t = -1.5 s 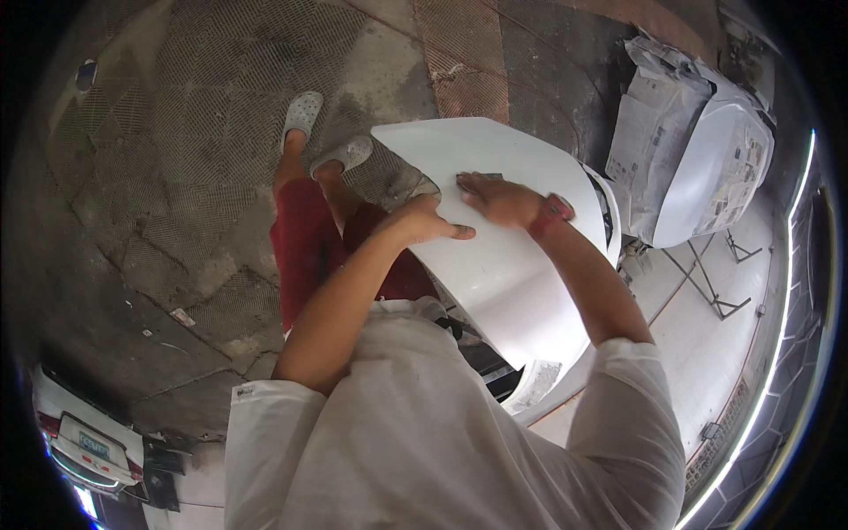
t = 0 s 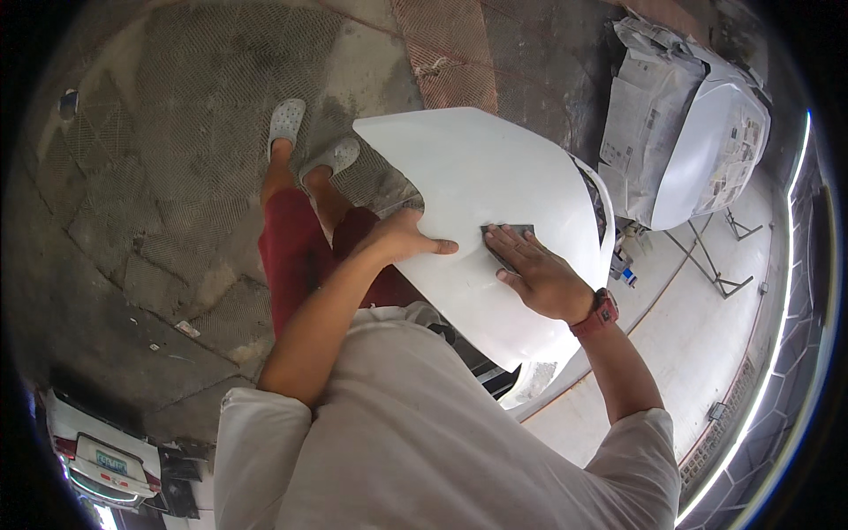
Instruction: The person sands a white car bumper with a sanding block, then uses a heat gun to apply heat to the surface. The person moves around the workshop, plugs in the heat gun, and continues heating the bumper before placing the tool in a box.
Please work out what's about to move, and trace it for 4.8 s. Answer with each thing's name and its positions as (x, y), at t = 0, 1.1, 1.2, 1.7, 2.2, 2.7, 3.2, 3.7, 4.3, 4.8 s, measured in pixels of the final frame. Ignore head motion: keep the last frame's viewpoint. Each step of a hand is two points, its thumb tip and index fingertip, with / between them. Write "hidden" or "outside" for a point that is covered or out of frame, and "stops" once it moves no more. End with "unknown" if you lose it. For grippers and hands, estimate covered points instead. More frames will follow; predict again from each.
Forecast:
dark grey sanding pad: (506, 242) (513, 148) (497, 147) (620, 109) (600, 400) (568, 390) (540, 112) (481, 135) (493, 133) (519, 158)
left hand: (454, 250)/(430, 228) (428, 194)/(419, 201) (426, 191)/(418, 199) (319, 175)/(311, 181) (199, 190)/(190, 193) (170, 59)/(166, 72) (392, 166)/(382, 177) (395, 182)/(390, 184) (389, 177)/(380, 181) (258, 60)/(244, 72)
right hand: (502, 271)/(494, 234) (511, 154)/(505, 152) (498, 153)/(490, 148) (618, 124)/(611, 109) (611, 419)/(603, 398) (595, 415)/(598, 373) (538, 112)/(536, 97) (479, 139)/(478, 142) (489, 143)/(484, 148) (493, 179)/(514, 128)

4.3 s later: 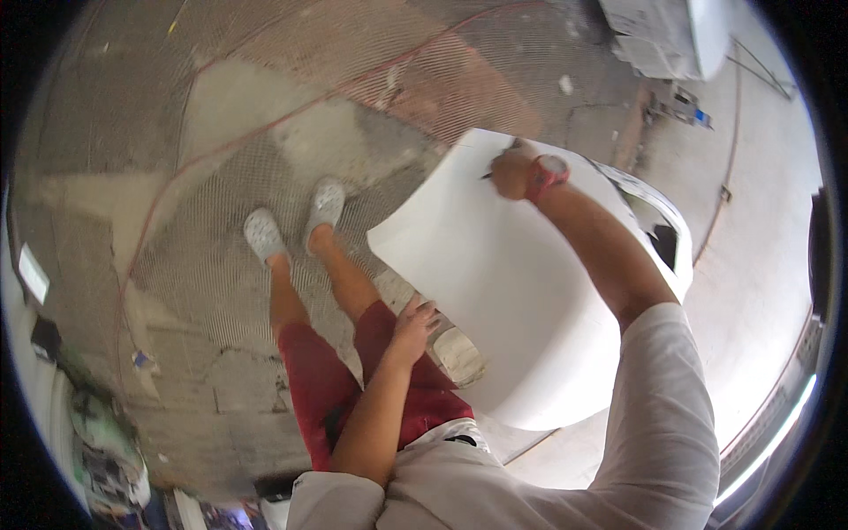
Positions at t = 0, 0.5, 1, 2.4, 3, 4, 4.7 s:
dark grey sanding pad: (505, 162) (530, 375) (534, 369) (598, 170) (592, 180) (653, 187) (668, 194)
left hand: (435, 300)/(430, 288) (256, 331)/(253, 322) (548, 373)/(529, 285) (612, 188)/(593, 165) (604, 194)/(586, 172) (645, 204)/(658, 178) (656, 207)/(670, 191)
right hand: (508, 183)/(505, 184) (510, 405)/(511, 368) (531, 416)/(571, 354) (522, 435)/(486, 421) (520, 428)/(484, 418) (532, 414)/(501, 405) (540, 414)/(509, 405)

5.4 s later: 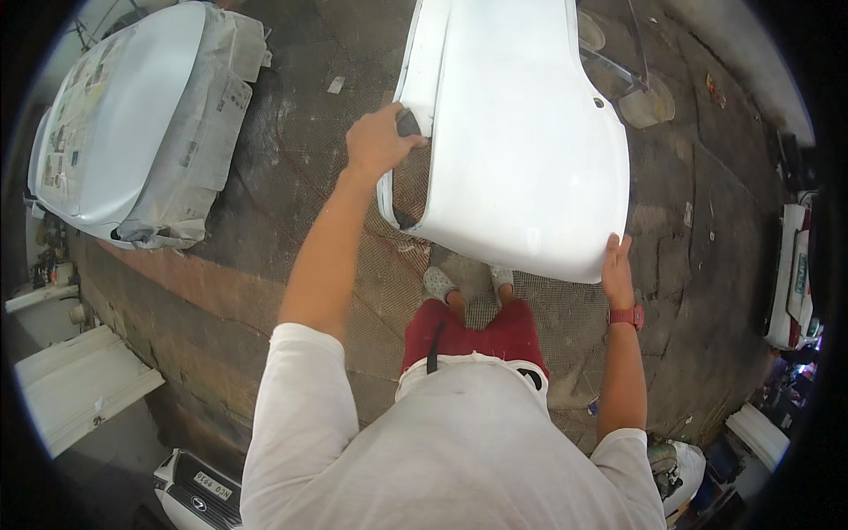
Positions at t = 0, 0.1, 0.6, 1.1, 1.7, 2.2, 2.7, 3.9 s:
dark grey sanding pad: (407, 125) (400, 109) (402, 86) (441, 128) (448, 143) (422, 53) (411, 15) (583, 174)
left hand: (427, 140)/(394, 107) (423, 110)/(382, 91) (429, 95)/(385, 92) (454, 154)/(452, 113) (476, 158)/(451, 126) (451, 67)/(436, 38) (439, 26)/(428, 2) (583, 182)/(570, 158)
right hand: (616, 234)/(617, 233) (616, 234)/(618, 232) (613, 235)/(615, 234) (603, 238)/(606, 235) (609, 246)/(612, 239) (608, 238)/(611, 232) (605, 238)/(607, 232) (654, 347)/(653, 339)

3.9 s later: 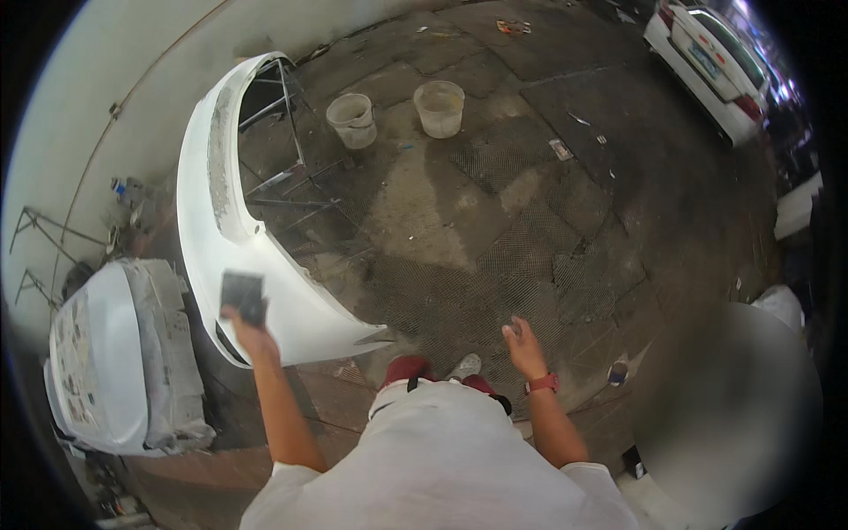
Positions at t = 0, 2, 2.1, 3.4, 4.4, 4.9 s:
dark grey sanding pad: (242, 295) (456, 27) (460, 30) (322, 16) (268, 52) hidden
left hand: (224, 308)/(239, 291) (395, 102)/(390, 111) (391, 97)/(387, 105) (339, 51)/(343, 60) (352, 1)/(358, 6) (347, 8)/(355, 10)
right hand: (506, 329)/(514, 318) (460, 18)/(463, 20) (463, 20)/(465, 22) (321, 11)/(323, 11) (293, 30)/(291, 35) (271, 40)/(269, 44)

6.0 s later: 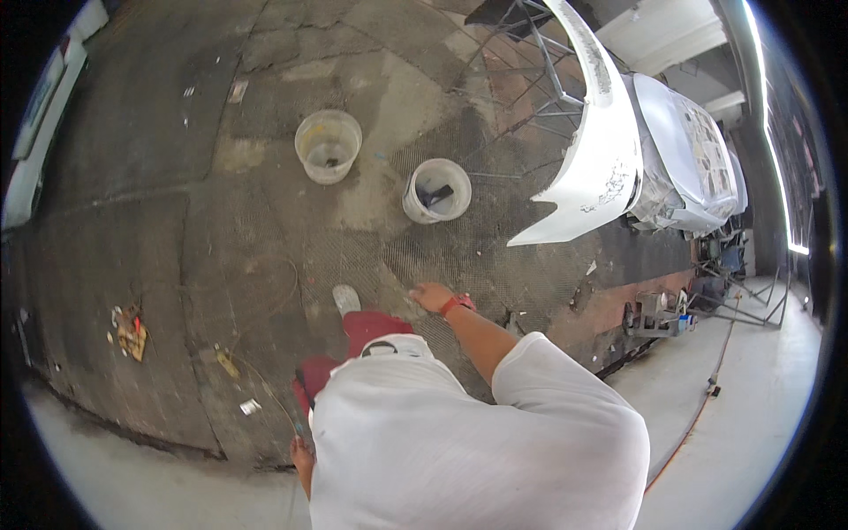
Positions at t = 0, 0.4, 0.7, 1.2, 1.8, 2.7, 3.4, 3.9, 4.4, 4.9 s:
orange corded heat gun: (125, 322) (125, 322) (125, 322) (125, 322) (125, 322) (125, 322) (139, 322) (131, 333) (224, 388) (251, 444)
left hand: (296, 431)/(296, 431) (124, 403)/(107, 400) unknown
right hand: (409, 294)/(416, 285) (372, 227)/(383, 221) (353, 260)/(360, 253) (178, 262)/(185, 247) (138, 282)/(145, 270) (138, 361)/(147, 347) (154, 321)/(153, 314) (147, 344)/(148, 337) (243, 399)/(257, 399) (254, 437)/(259, 441)

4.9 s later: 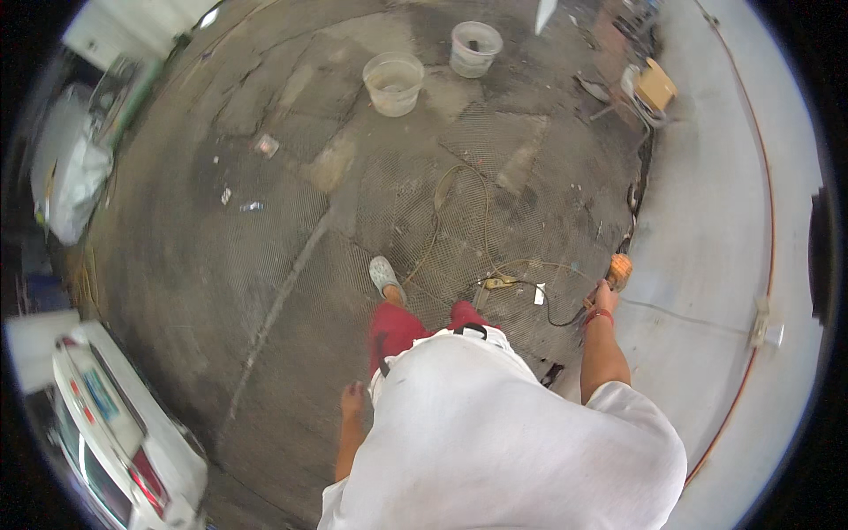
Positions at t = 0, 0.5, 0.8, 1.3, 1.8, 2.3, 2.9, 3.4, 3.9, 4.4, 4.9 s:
orange corded heat gun: (617, 273) (656, 247) (600, 133) (642, 13) hidden outside (583, 140) (547, 159) (443, 101) (398, 116) (397, 117)
left hand: (358, 383)/(354, 384) (327, 219)/(310, 210) (545, 154)/(540, 165) outside/(594, 1) unknown
right hand: (603, 282)/(606, 283) (623, 264)/(633, 255) (550, 191)/(588, 167) (506, 216)/(510, 220) (475, 364)/(470, 366) (535, 355)/(536, 362) (587, 196)/(581, 200) (523, 294)/(520, 293) (486, 355)/(478, 354) (474, 319)/(470, 324) (476, 316)/(472, 320)

